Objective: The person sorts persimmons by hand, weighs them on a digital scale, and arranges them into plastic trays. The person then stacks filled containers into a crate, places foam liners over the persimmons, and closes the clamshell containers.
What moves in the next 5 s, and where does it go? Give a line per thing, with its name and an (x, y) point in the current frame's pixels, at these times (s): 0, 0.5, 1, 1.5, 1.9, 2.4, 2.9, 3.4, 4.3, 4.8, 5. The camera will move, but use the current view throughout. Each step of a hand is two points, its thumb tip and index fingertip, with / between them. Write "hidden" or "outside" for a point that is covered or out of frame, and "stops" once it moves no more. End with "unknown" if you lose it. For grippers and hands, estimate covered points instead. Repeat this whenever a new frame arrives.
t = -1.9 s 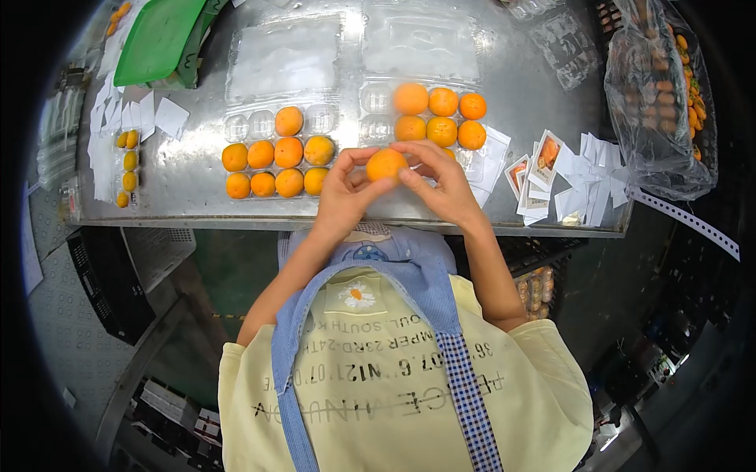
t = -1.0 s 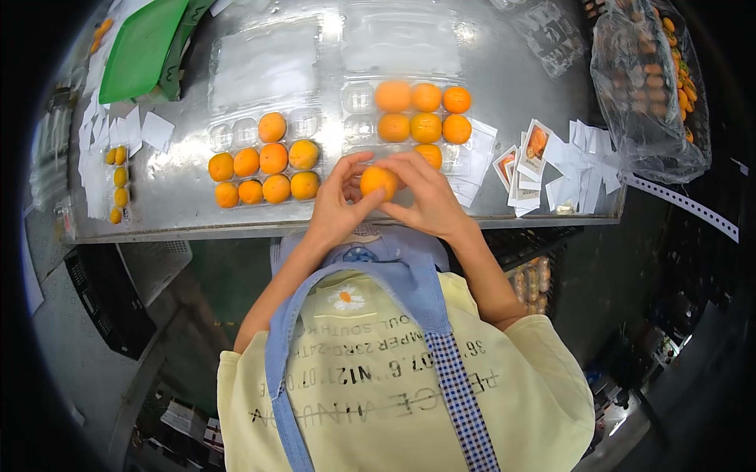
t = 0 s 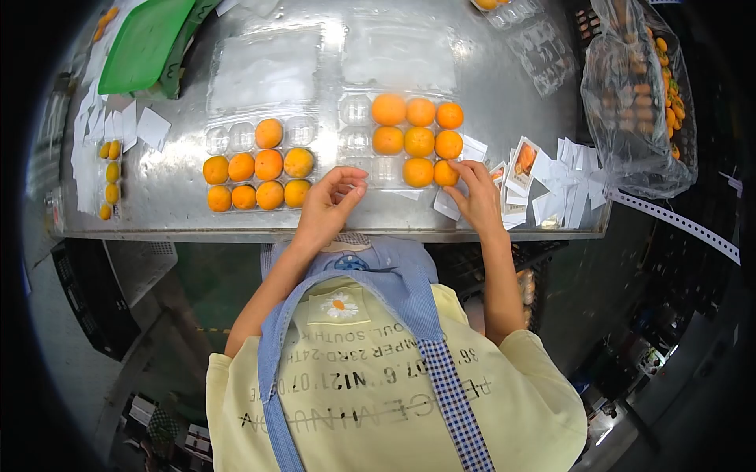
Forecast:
pale orange persimmon: (268, 133) (268, 133) (263, 134) (260, 136) (218, 171) (219, 170) (216, 177) (218, 183) (225, 181) (330, 123) (332, 109)
left hand: (362, 191)/(364, 178) (364, 198)/(368, 189) (257, 185)/(256, 175) (216, 182)/(219, 167) (197, 174)/(215, 151) (206, 191)/(199, 154) (209, 199)/(208, 160) (209, 178)/(219, 166) (231, 178)/(238, 165) (231, 176)/(237, 162) (221, 173)/(228, 162)
right hand: (451, 189)/(455, 163) (418, 159)/(418, 142) (261, 141)/(253, 126) (256, 148)/(257, 123) (210, 193)/(212, 155) (239, 164)/(242, 154) (223, 199)/(231, 157) (225, 205)/(234, 165) (237, 199)/(244, 161) (344, 140)/(359, 110) (353, 123)/(355, 95)

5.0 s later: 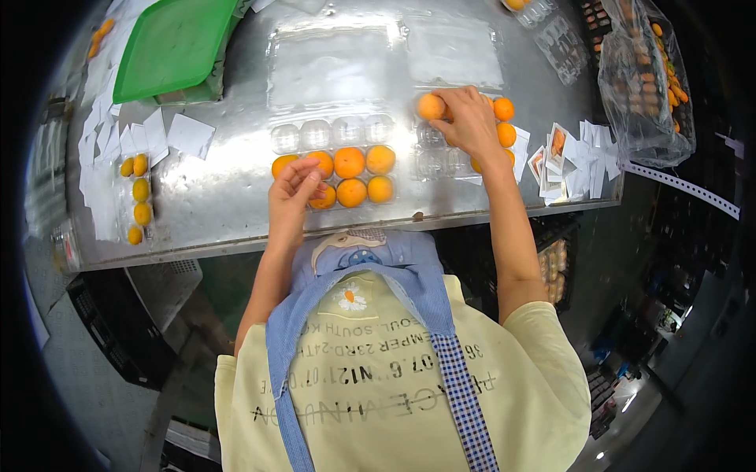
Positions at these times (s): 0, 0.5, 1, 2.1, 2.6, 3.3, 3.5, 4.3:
orange persimmon with green calyx: (319, 163) (319, 163) (319, 163) (322, 179) (337, 175) (330, 177) (335, 177) (359, 181)
left hand: (316, 171)/(318, 160) (267, 178)/(266, 170) (293, 182)/(278, 159) (306, 181)/(306, 181) (305, 181)/(324, 172) (331, 200)/(304, 160) (333, 200)/(317, 163) (352, 200)/(342, 164)
right hand: (437, 120)/(438, 94) (408, 132)/(407, 106) (348, 179)/(342, 154) (323, 207)/(315, 161) (338, 202)/(333, 159) (330, 204)/(333, 160) (332, 201)/(337, 159) (364, 203)/(357, 171)

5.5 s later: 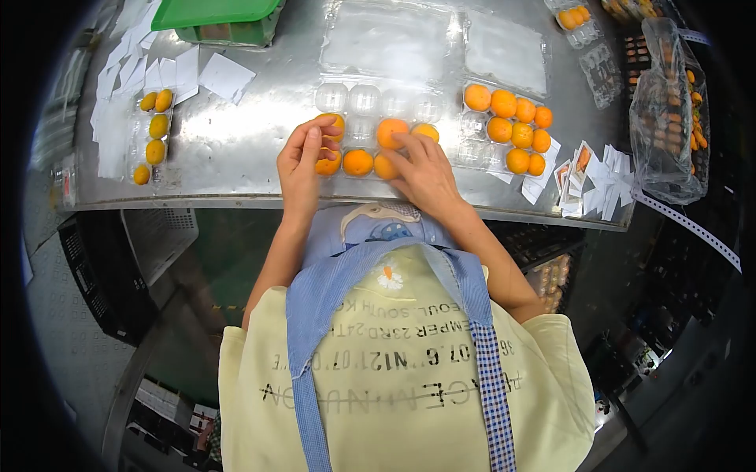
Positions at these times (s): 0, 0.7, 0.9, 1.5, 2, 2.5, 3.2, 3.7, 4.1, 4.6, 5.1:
yellow-orange persimmon: (386, 165) (394, 162) (390, 161) (400, 166) (370, 152) (452, 137) hidden hidden hidden hidden hidden
left hand: (319, 129)/(331, 121) (394, 176)/(389, 141) (394, 184)/(386, 142) (399, 185)/(390, 136) (348, 137)/(389, 136) (374, 145)/(388, 141) (356, 144)/(363, 136) (303, 135)/(306, 130) (350, 129)/(352, 121) (316, 124)/(319, 115) (302, 147)/(302, 138)
right hand: (396, 181)/(391, 153) (400, 187)/(406, 146) (410, 189)/(410, 144) (422, 144)/(415, 145) (419, 150)/(415, 143) (457, 150)/(459, 126) (569, 95)/(567, 87) (446, 120)/(441, 112) (444, 140)/(442, 132) (420, 151)/(418, 142) (355, 175)/(353, 152)

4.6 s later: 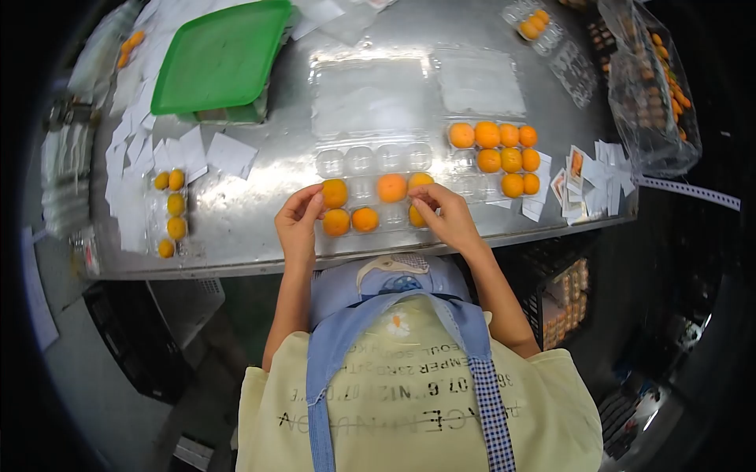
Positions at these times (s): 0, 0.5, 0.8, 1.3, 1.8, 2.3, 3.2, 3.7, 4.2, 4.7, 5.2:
small orange persimmon with green calyx: (365, 219) (361, 221) (375, 218) (378, 220) (381, 222) (373, 226) (379, 230) (387, 223) (387, 224) (402, 210) (652, 89)
left hand: (319, 195)/(320, 186) (311, 216)/(310, 207) (358, 242)/(344, 209) (382, 244)/(366, 204) (381, 243)/(369, 205) (349, 218)/(376, 217) (359, 217)/(383, 230) (349, 214)/(380, 239) (352, 214)/(377, 238) (363, 214)/(380, 230) (364, 216)/(373, 224)
right hand: (416, 202)/(413, 193) (363, 233)/(358, 213) (377, 231)/(371, 199) (395, 210)/(384, 201) (385, 214)/(382, 207) (390, 235)/(379, 209) (384, 248)/(371, 210) (398, 227)/(377, 208) (398, 227)/(378, 207) (417, 194)/(393, 209) (673, 120)/(639, 87)

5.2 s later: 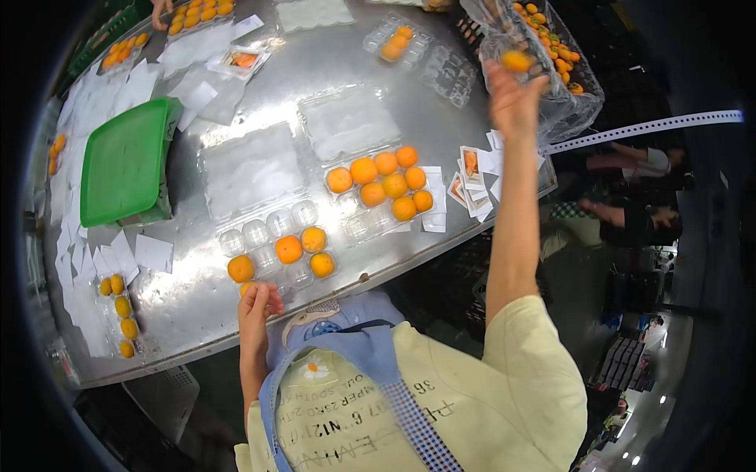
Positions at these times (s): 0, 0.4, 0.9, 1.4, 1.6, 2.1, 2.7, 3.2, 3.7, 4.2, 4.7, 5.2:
large orange persimmon with dark calyx: (241, 269) (241, 269) (238, 269) (256, 254) (280, 251) (278, 262) (281, 265) (280, 265) (280, 268) (277, 272) (279, 264) (263, 310)
yellow-orange persimmon: (248, 290) (248, 290) (248, 290) (251, 296) (245, 294) (258, 298) (257, 297) (255, 309) (249, 309) (252, 305) (257, 287) (250, 281)
left hand: (263, 284)/(274, 288) (240, 289)/(246, 288) (236, 300)/(229, 289) (254, 305)/(238, 291) (251, 302)/(231, 285) (260, 316)/(242, 287) (261, 313)/(245, 288) (261, 317)/(253, 299) (220, 304)/(243, 296) (221, 300)/(245, 288) (235, 292)/(259, 283) (231, 289)/(258, 275)
right hand: (545, 79)/(499, 64) (358, 152)/(352, 144) (244, 282)/(232, 258) (256, 269)/(254, 243) (278, 265)/(277, 239) (282, 279)/(277, 249) (286, 258)/(270, 255) (286, 258)/(272, 258) (284, 262)/(273, 261) (281, 265)/(270, 262) (282, 261)/(272, 251) (272, 326)/(259, 297)

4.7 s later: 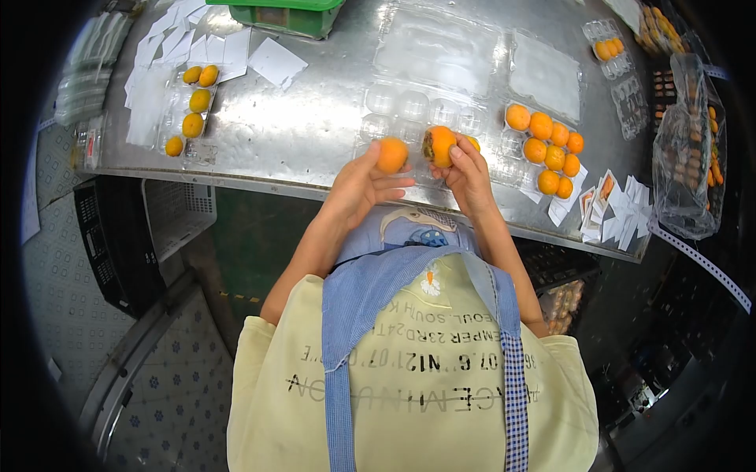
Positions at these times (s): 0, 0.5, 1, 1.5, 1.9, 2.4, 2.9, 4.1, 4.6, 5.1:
large orange persimmon with dark calyx: (441, 147) (392, 181) (419, 162) (425, 175) (440, 172) (537, 179) stops
yellow-orange persimmon: (391, 155) (386, 144) (393, 192) (398, 198) (403, 199) (411, 174) (444, 165) (454, 183) (438, 172) hidden
yellowish persimmon: (457, 178) (457, 178) (457, 178) (457, 178) (457, 178) (457, 178) (457, 178) hidden (457, 177) (471, 184)
left hand: (374, 143)/(398, 152) (369, 138)/(406, 144) (392, 150)/(413, 155) (415, 174)/(420, 152) (415, 175)/(421, 149) (411, 163)/(423, 149) (433, 153)/(445, 143) (448, 181)/(444, 165) (441, 182)/(435, 159) (475, 186)/(473, 165)
right hand: (453, 147)/(439, 131) (396, 202)/(401, 165) (425, 185)/(426, 145) (424, 198)/(429, 152) (434, 195)/(449, 150) (532, 192)/(546, 170) (526, 184)/(544, 161) (454, 203)/(466, 165) (464, 193)/(470, 165) (476, 202)/(492, 168)

